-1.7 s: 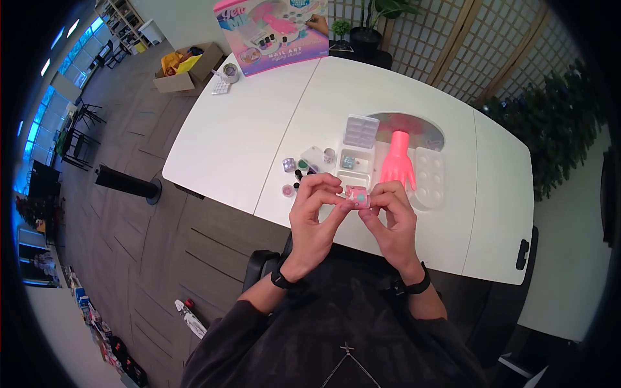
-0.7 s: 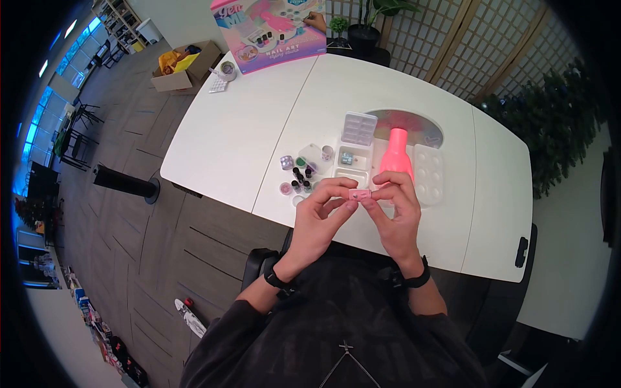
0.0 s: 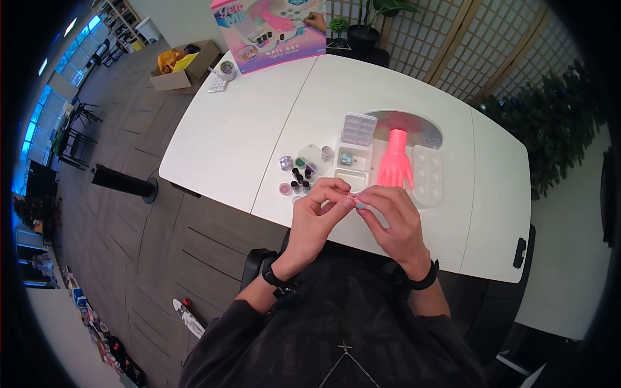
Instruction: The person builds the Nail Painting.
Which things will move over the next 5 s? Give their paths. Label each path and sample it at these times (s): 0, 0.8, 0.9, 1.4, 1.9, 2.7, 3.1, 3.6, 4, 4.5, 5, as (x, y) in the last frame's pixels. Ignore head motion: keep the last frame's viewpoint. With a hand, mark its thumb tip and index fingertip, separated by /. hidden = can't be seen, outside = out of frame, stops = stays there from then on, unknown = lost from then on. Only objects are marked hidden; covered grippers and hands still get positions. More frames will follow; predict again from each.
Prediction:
pink patterned nail foil roll: (356, 202) (375, 154) (369, 151) (350, 155) stops
white patterned nail foil roll: (327, 153) (327, 153) (327, 153) (327, 153) (327, 153) (327, 153) (327, 153) (332, 152) (336, 151) (354, 184) (360, 189)
left hand: (350, 200)/(352, 201) (347, 164)/(352, 151) (348, 169)/(354, 156) (348, 181)/(349, 167) (349, 185)/(350, 167) (348, 185)/(348, 164) (349, 182)/(348, 162) (319, 152)/(324, 148) (326, 155)/(330, 151) (344, 196)/(351, 189) (353, 203)/(353, 192)
right hand: (360, 207)/(362, 193) (377, 155)/(381, 148) (369, 150)/(376, 144) (349, 152)/(360, 149) (347, 154)/(354, 153) (355, 164)/(345, 153) (357, 169)/(347, 153) (362, 158)/(359, 150) (374, 159)/(370, 152) (370, 183)/(364, 196) (369, 190)/(366, 190)

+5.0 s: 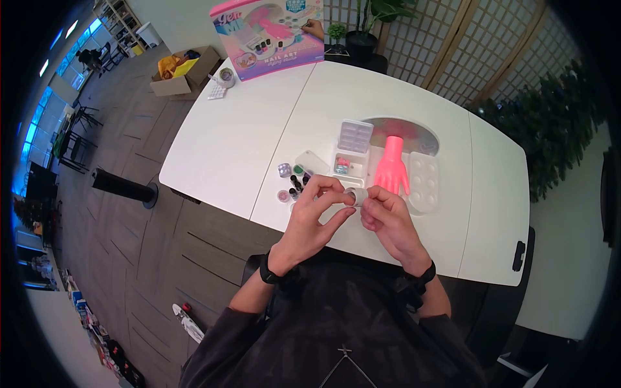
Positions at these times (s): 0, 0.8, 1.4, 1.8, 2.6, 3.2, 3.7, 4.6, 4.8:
white patterned nail foil roll: (356, 196) (355, 205) (365, 198) (370, 203) (367, 209) (373, 208) (363, 209) (367, 209) (374, 208)
left hand: (349, 209)/(349, 199) (350, 215)/(351, 208) (350, 214)/(349, 195) (359, 213)/(360, 209) (364, 219)/(358, 215) (366, 219)/(364, 211) (352, 205)/(355, 207) (358, 213)/(357, 212) (366, 223)/(367, 214)
right hand: (365, 197)/(362, 197) (358, 216)/(358, 203) (358, 206)/(370, 201) (363, 213)/(366, 205) (369, 215)/(371, 213) (374, 216)/(377, 214) (363, 223)/(366, 208) (363, 220)/(372, 213) (371, 215)/(379, 210)

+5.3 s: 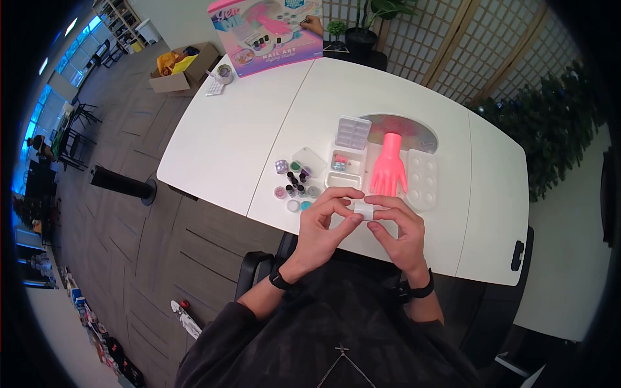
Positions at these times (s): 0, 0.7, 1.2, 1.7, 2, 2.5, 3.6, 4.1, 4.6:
white patterned nail foil roll: (364, 210) (362, 210) (366, 203) (372, 200) (370, 189) (358, 184) (351, 167) stops
left hand: (358, 216)/(357, 217) (351, 205)/(355, 210) (361, 206)/(358, 205) (362, 197)/(363, 205) (362, 186)/(360, 200) (347, 181)/(357, 184) (360, 217)/(359, 199) (343, 216)/(349, 206) (301, 190)/(306, 183)
right hand: (365, 223)/(370, 213) (362, 216)/(368, 209) (366, 205)/(372, 208) (373, 203)/(375, 204) (377, 202)/(377, 190) (370, 186)/(367, 177) (355, 167)/(357, 162) stops

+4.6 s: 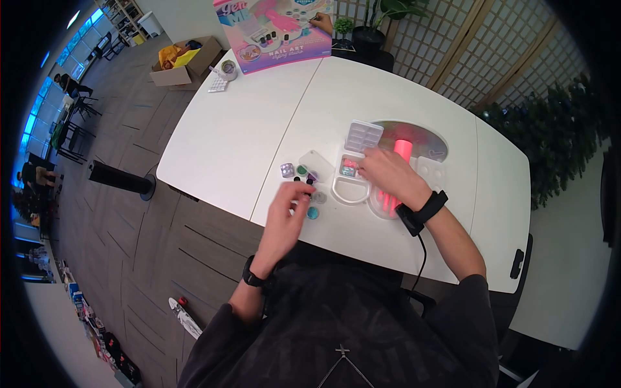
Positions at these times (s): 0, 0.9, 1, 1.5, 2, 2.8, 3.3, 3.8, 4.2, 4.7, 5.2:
purple patterned nail foil roll: (287, 170) (317, 192) (333, 210) (356, 246) (356, 231) (362, 228) (364, 231) (362, 227) (363, 231) (363, 227) (356, 231)
left hand: (309, 197)/(315, 190) (307, 205)/(311, 200) (323, 222)/(328, 216) (344, 252)/(345, 248) (328, 217)/(334, 200) (356, 237)/(351, 227) (356, 240)/(358, 234) (357, 236)/(356, 228) (358, 238)/(357, 231) (357, 234)/(361, 230) (354, 230)/(347, 234)
right hand: (364, 169)/(369, 167) (357, 211)/(353, 205) (354, 214)/(347, 213) (367, 234)/(364, 216) (356, 245)/(362, 236) (359, 237)/(366, 233) (357, 238)/(365, 228) (360, 236)/(366, 233) (360, 238)/(367, 229) (357, 235)/(371, 233) (359, 239)/(364, 238)

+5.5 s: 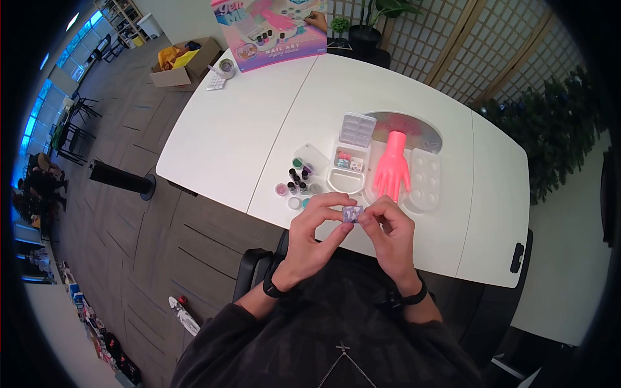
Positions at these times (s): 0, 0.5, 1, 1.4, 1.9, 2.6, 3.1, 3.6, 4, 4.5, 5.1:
purple patterned nail foil roll: (352, 213) (347, 206) (354, 207) (361, 198) (361, 197) (356, 159) stops
clear plastic compartment lid: (310, 158) (310, 158) (310, 158) (310, 158) (310, 158) (310, 158) (310, 158) (310, 158) (311, 150) (332, 154) (349, 157)
left hand: (349, 221)/(348, 218) (339, 204)/(344, 201) (348, 212)/(348, 208) (351, 197)/(357, 200) (348, 198)/(357, 195) (359, 222)/(367, 214) (354, 223)/(364, 218) (291, 140)/(289, 138) (297, 140)/(296, 136) (322, 143)/(328, 133) (335, 161)/(339, 139)
right hand: (357, 213)/(360, 215) (353, 216)/(356, 205) (354, 210)/(363, 207) (365, 211)/(361, 198) (375, 203)/(369, 192) (361, 159)/(364, 154) (365, 158)/(365, 155) (365, 157)/(368, 154) (370, 162)/(373, 158) (352, 173)/(359, 142) (367, 173)/(369, 145)

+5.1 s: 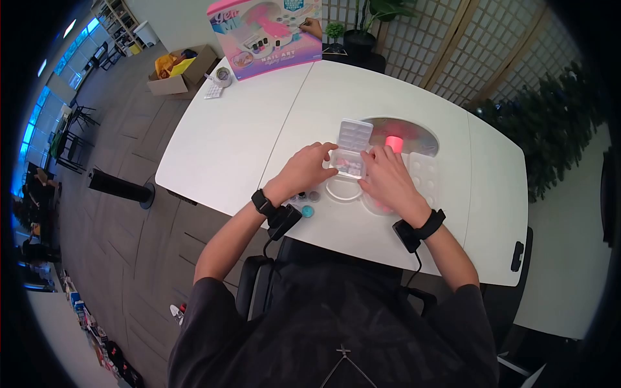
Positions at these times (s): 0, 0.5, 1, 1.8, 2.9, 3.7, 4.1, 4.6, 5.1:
purple nail polish bottle: hidden hidden hidden (288, 194) (337, 180) hidden hidden (327, 185) hidden
hot pink nail polish bottle: (291, 180) (291, 180) (291, 180) (291, 180) (291, 180) (291, 180) (284, 180) (286, 180) (333, 190)
light pink nail polish bottle: (303, 183) (303, 183) (303, 183) (303, 183) (303, 183) (303, 183) (295, 183) (318, 174) (359, 201)
left hand: (333, 168)/(336, 145) (331, 174)/(335, 147) (332, 171)/(337, 149) (286, 193)/(284, 184) (334, 180)/(334, 171) (286, 184)/(289, 169) (281, 180)/(281, 170) (277, 166)/(282, 160) (329, 177)/(343, 167)
right hand: (364, 178)/(366, 151) (364, 176)/(367, 153) (363, 176)/(366, 156) (345, 180)/(343, 161) (368, 189)/(368, 179) (299, 191)/(300, 179) (293, 184)/(297, 178) (322, 156)/(316, 155) (368, 188)/(359, 180)

